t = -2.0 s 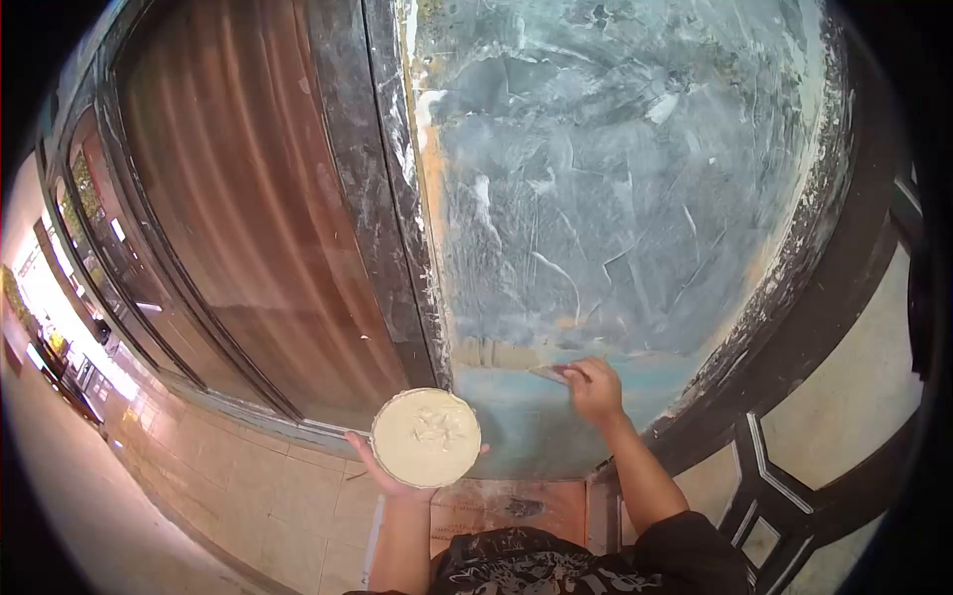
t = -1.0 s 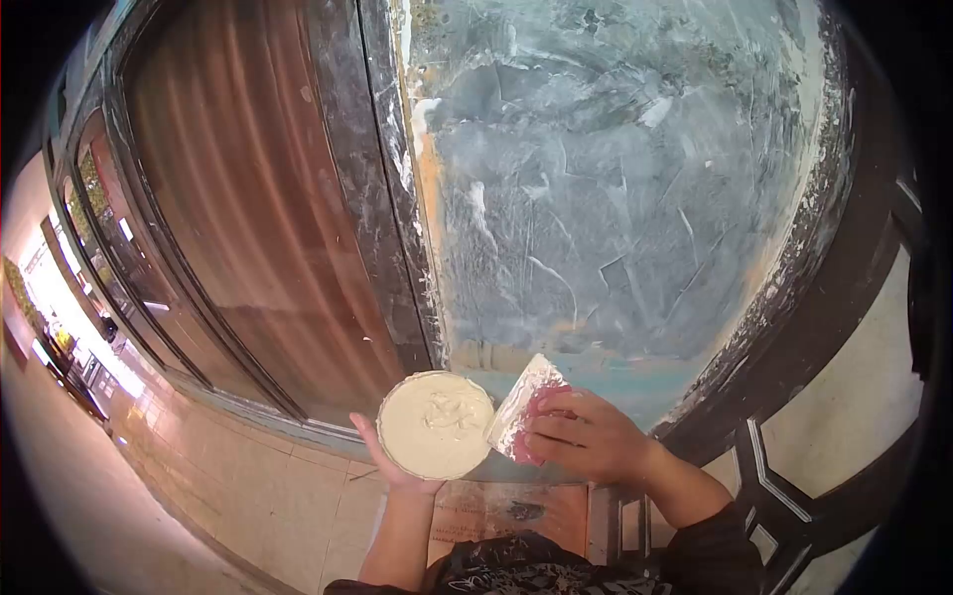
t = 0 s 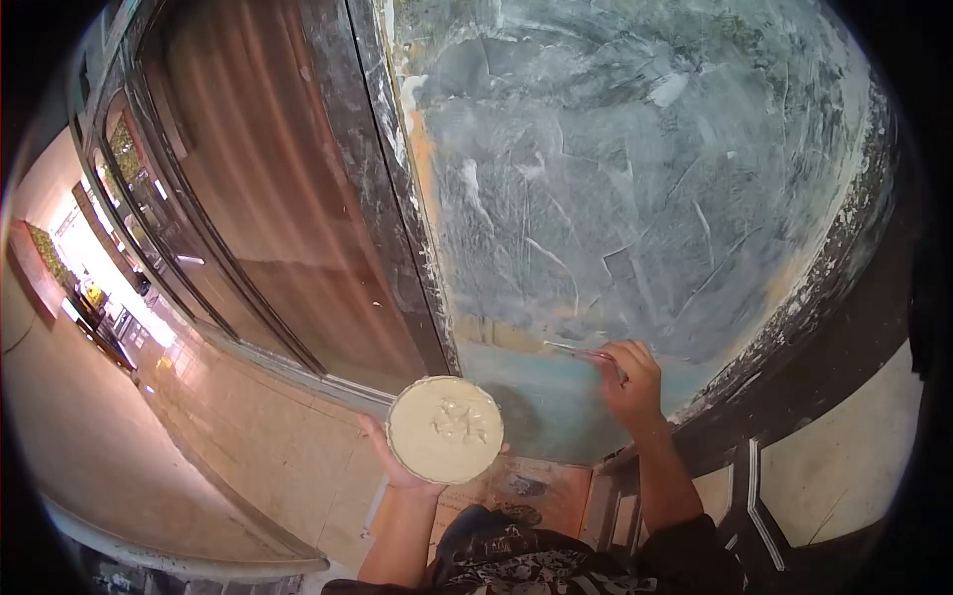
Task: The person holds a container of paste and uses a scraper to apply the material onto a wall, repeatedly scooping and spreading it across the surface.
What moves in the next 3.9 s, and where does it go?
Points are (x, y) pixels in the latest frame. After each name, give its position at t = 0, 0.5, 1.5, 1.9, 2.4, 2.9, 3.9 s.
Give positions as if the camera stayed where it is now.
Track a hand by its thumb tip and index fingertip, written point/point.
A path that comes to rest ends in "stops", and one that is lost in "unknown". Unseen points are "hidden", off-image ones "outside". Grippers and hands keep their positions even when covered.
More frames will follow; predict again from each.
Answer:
round container of cream paste: (444, 430) (422, 433) (421, 424) (422, 427) (418, 430) (418, 430) (435, 422)
red paste-covered scraper: (584, 354) (570, 352) (568, 355) (566, 354) (570, 345) (576, 343) (513, 405)
left hand: (356, 421)/(438, 379) (345, 433)/(404, 385) (342, 422)/(406, 379) (344, 425)/(408, 382) (340, 427)/(403, 384) (341, 426)/(403, 384) (353, 411)/(420, 376)
right hand: (597, 360)/(599, 353) (578, 358)/(582, 354) (576, 359)/(580, 355) (574, 354)/(577, 351) (580, 346)/(583, 345) (585, 345)/(587, 343) (531, 438)/(513, 433)

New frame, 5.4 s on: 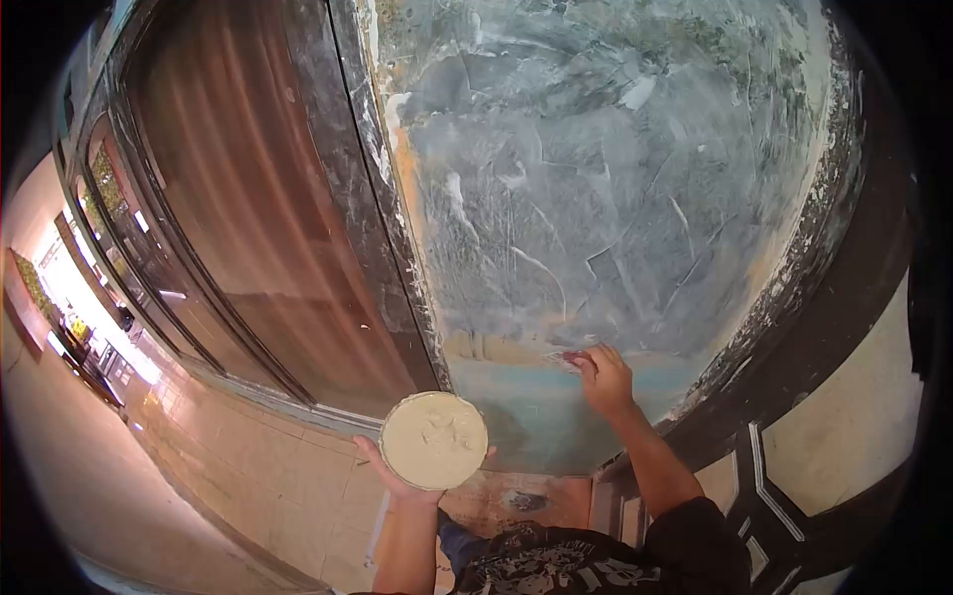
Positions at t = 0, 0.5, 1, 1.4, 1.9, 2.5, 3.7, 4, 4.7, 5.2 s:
red paste-covered scraper: (572, 358) (573, 349) (576, 343) (579, 348) (576, 345) (573, 352) (521, 406) (522, 411) (588, 363) (580, 363)
right hand: (581, 360)/(583, 357) (582, 350)/(587, 347) (589, 344)/(590, 342) (588, 349)/(591, 347) (589, 347)/(590, 344) (587, 352)/(585, 345) (549, 445)/(533, 434) (551, 446)/(534, 436) (602, 364)/(602, 358) (589, 364)/(593, 362)

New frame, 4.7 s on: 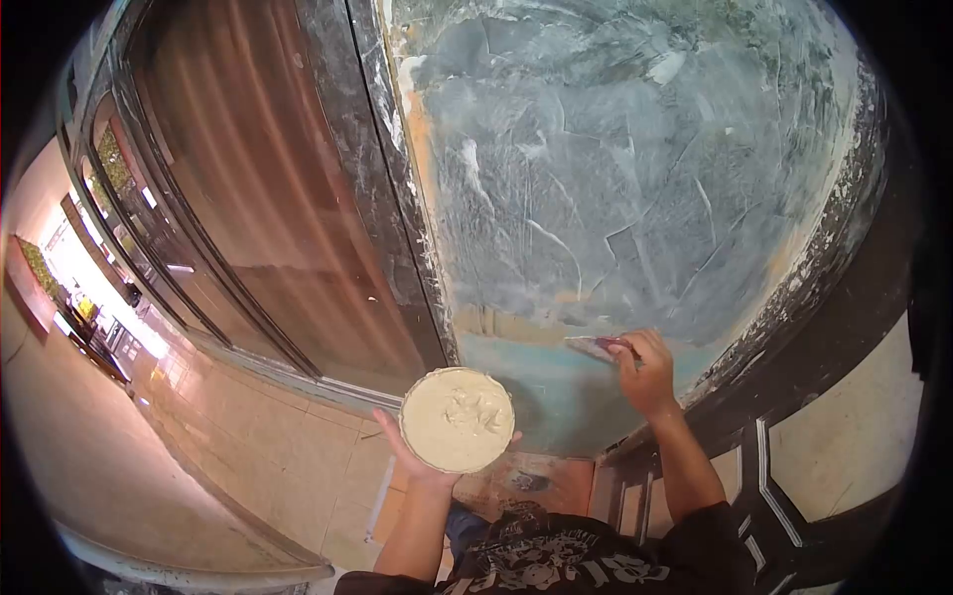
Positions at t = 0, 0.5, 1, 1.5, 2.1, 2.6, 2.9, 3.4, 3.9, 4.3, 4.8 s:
red paste-covered scraper: (602, 345) (593, 345) (591, 352) (583, 353) (594, 335) (601, 335) (590, 348) (599, 340) (604, 333) (569, 372) (539, 407)
right hand: (616, 347)/(616, 341) (602, 346)/(606, 344) (598, 351)/(601, 348) (594, 352)/(597, 349) (602, 337)/(606, 335) (611, 338)/(615, 336) (596, 351)/(603, 349) (609, 341)/(612, 339) (612, 336)/(618, 335) (590, 367)/(593, 362) (565, 423)/(559, 417)

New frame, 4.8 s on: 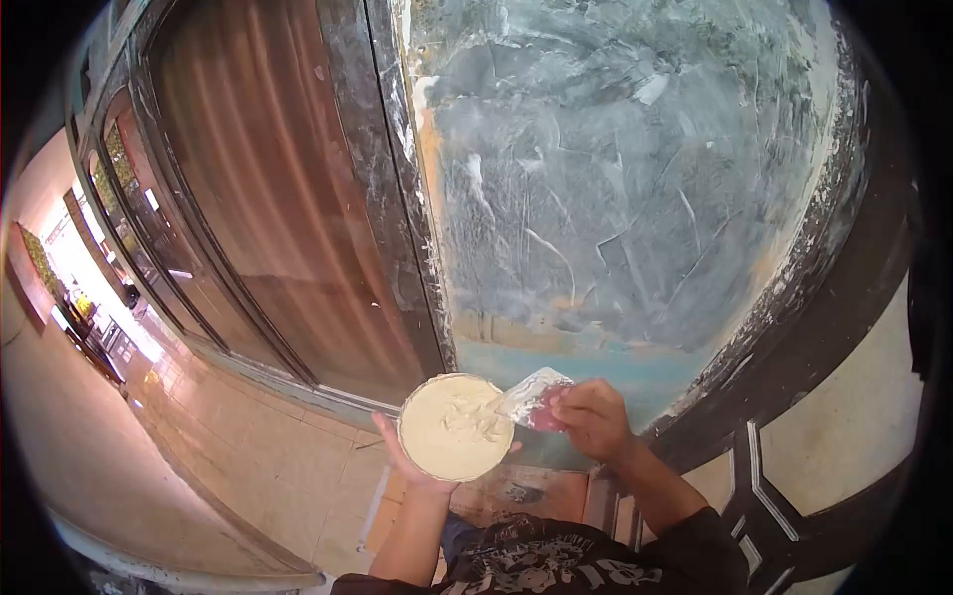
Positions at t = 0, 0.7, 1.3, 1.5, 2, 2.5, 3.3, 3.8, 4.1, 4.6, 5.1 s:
red paste-covered scraper: (536, 402) (550, 401) (525, 400) (529, 400) (528, 406) (600, 341) (598, 355) (600, 352) (604, 353) (601, 355) (599, 346)
right hand: (560, 418)/(555, 410) (580, 397)/(564, 392) (540, 439)/(527, 440) (539, 442)/(530, 439) (543, 441)/(532, 437) (620, 349)/(616, 342) (610, 354)/(610, 350) stops

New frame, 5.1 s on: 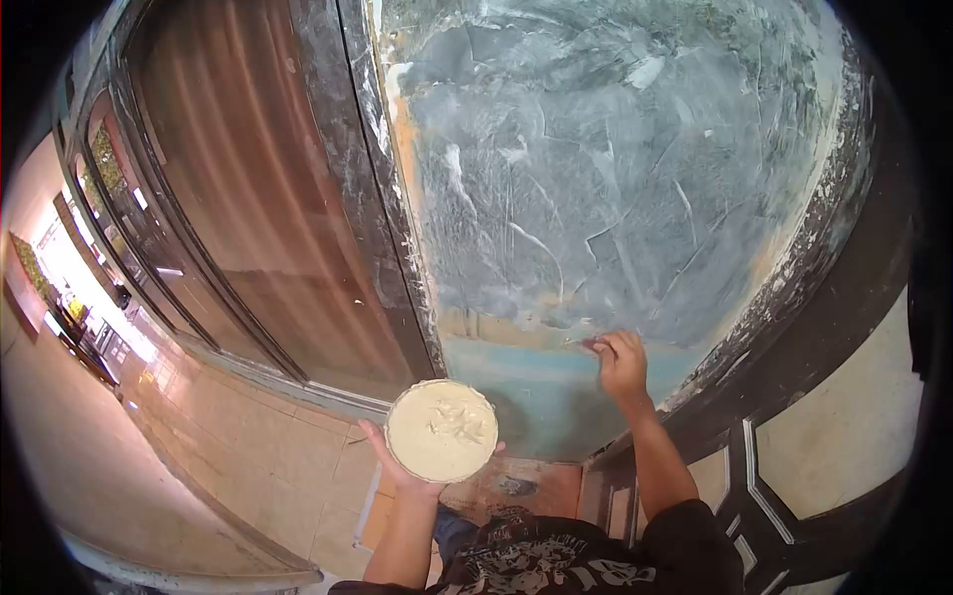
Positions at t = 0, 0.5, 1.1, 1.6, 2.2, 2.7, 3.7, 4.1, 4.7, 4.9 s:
round container of cream paste: (441, 431) (439, 431) (439, 431) (439, 436) (450, 433) (439, 426) (432, 445) (439, 467) (418, 451) (411, 446)
red paste-covered scraper: (590, 344) (591, 337) (593, 333) (586, 342) (575, 366) (518, 401) (592, 347) (579, 346) (576, 346) (579, 335)
left hand: (359, 422)/(436, 382) (356, 422)/(434, 381) (354, 424)/(434, 383) (356, 427)/(433, 386) (363, 423)/(443, 381) (351, 411)/(425, 374) (350, 440)/(424, 396) (355, 482)/(410, 424) unknown
right hand: (602, 345)/(601, 342) (601, 337)/(600, 333) (605, 336)/(606, 331) (596, 342)/(598, 335) (601, 378)/(594, 370) (539, 445)/(526, 437) (607, 355)/(605, 348) (588, 343)/(591, 338) stops

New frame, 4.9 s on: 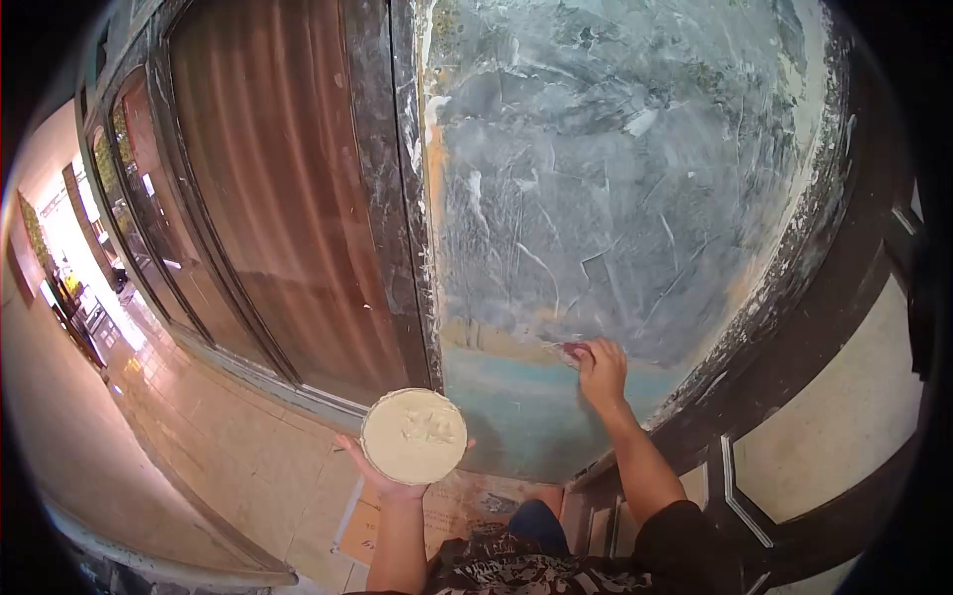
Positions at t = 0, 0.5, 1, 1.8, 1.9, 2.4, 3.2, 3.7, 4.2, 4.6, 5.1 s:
round container of cream paste: (414, 437) (425, 430) (426, 428) (427, 425) (428, 427) (424, 428) (418, 431) (428, 419) (429, 422) (434, 423) (445, 420)
red paste-covered scraper: (570, 350) (577, 349) (569, 360) (579, 350) (569, 363) (562, 371) (585, 342) (513, 385) (504, 387) (502, 387) (529, 375)
left hand: (334, 439)/(395, 392) (347, 429)/(414, 385) unknown
right hand: (579, 353)/(581, 348) (586, 350)/(588, 346) (579, 360)/(581, 355) (587, 352)/(589, 348) (580, 364)/(582, 359) (575, 369)/(575, 364) (597, 344)/(599, 340) (534, 418)/(525, 410) (520, 424)/(511, 415) (519, 425)/(512, 417) (553, 397)/(541, 389)

